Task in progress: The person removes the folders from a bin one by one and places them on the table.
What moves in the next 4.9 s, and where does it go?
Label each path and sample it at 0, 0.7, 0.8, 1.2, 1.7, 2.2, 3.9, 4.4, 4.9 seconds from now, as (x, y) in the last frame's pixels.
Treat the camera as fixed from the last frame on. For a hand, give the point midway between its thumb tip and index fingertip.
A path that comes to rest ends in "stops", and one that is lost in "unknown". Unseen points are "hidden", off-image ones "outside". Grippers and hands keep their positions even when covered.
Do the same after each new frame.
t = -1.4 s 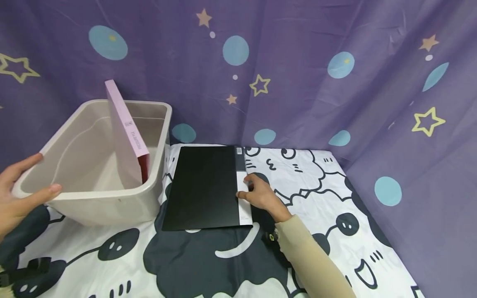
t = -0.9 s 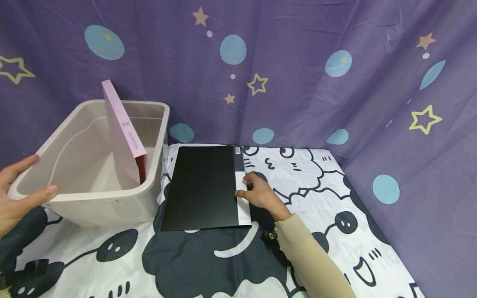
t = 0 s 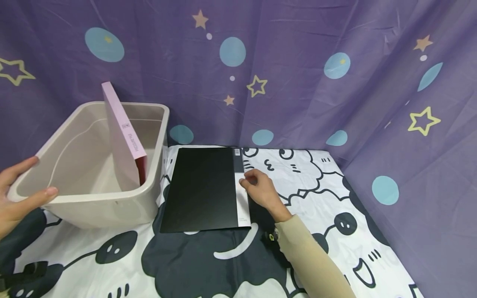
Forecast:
right hand: (237, 178) (238, 174) (238, 174) (237, 173) (232, 174) (228, 175) (200, 159) (190, 154) (180, 147)

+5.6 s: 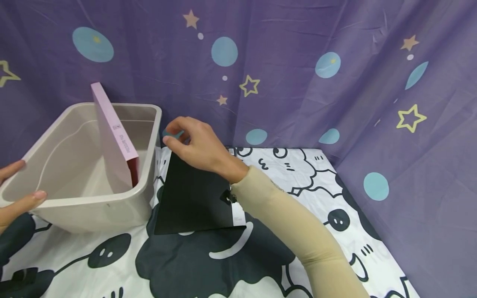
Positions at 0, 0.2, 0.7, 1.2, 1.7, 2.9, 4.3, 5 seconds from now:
right hand: (161, 137) (157, 135) (147, 132) (134, 134) (126, 135) (101, 134) (113, 145) (121, 141)

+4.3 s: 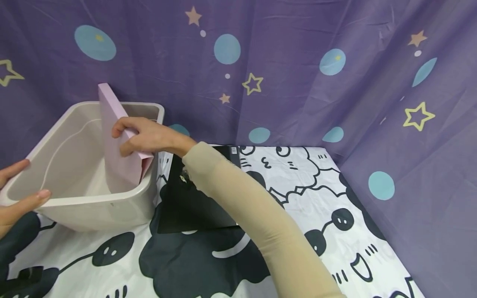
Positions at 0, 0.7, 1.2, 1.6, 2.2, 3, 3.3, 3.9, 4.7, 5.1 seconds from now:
pink folder: (121, 141) (126, 137) (131, 136) (133, 137) (133, 135) (135, 136) (135, 135) (136, 134) (141, 132) (145, 131)
right hand: (115, 144) (124, 140) (132, 135) (132, 133) (145, 127) (146, 126) (146, 125) (155, 123) (163, 120) (168, 118)

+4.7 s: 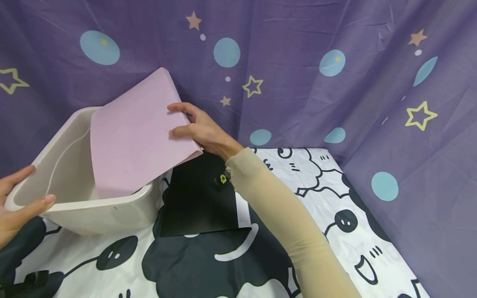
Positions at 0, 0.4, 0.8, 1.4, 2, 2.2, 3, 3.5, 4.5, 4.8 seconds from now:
pink folder: (142, 134) (146, 134) (149, 133) (156, 132) (162, 132) (164, 132) (170, 132) (176, 130) (184, 128) (187, 127)
right hand: (163, 122) (169, 121) (172, 121) (181, 120) (189, 120) (191, 120) (199, 120) (206, 119) (216, 118) (219, 118)

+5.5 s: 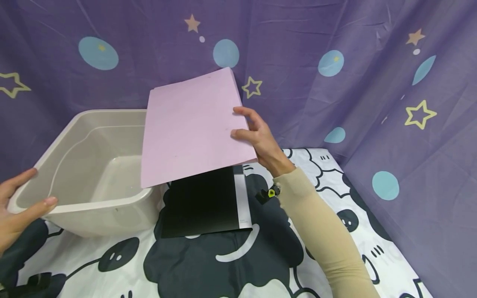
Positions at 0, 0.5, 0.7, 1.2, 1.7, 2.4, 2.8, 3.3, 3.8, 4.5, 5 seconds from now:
pink folder: (196, 130) (202, 131) (203, 132) (209, 135) (213, 139) (218, 143) (224, 145) (230, 148) (236, 152) (244, 159) (249, 161)
right hand: (227, 122) (232, 123) (235, 124) (239, 127) (243, 131) (249, 136) (254, 140) (259, 144) (265, 148) (271, 156) (276, 158)

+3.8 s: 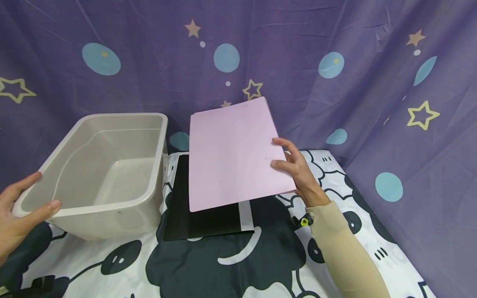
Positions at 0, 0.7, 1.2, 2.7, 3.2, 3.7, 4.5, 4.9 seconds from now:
pink folder: (238, 156) (246, 162) (251, 164) (273, 165) (279, 165) (281, 167) (284, 171) (285, 173)
right hand: (268, 151) (273, 159) (279, 161) (300, 161) (305, 161) (307, 162) (309, 165) (309, 167)

